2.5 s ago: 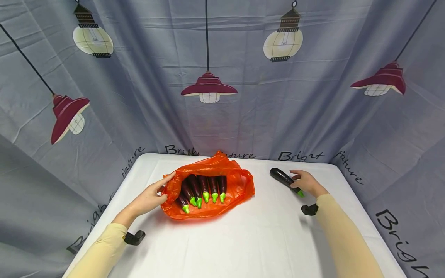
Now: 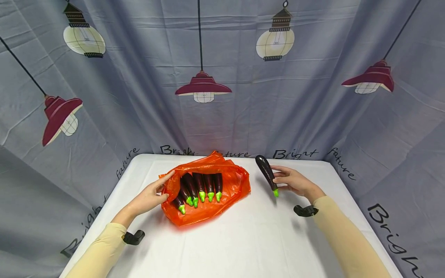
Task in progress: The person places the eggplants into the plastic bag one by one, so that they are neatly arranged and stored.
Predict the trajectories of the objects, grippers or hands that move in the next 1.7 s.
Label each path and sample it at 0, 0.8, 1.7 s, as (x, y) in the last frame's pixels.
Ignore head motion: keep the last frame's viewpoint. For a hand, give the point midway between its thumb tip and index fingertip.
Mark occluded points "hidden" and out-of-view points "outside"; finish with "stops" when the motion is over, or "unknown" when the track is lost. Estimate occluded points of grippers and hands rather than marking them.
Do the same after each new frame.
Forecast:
dark purple eggplant with green stem: (267, 174) (248, 185) (229, 186)
right hand: (276, 174) (257, 186) (236, 183)

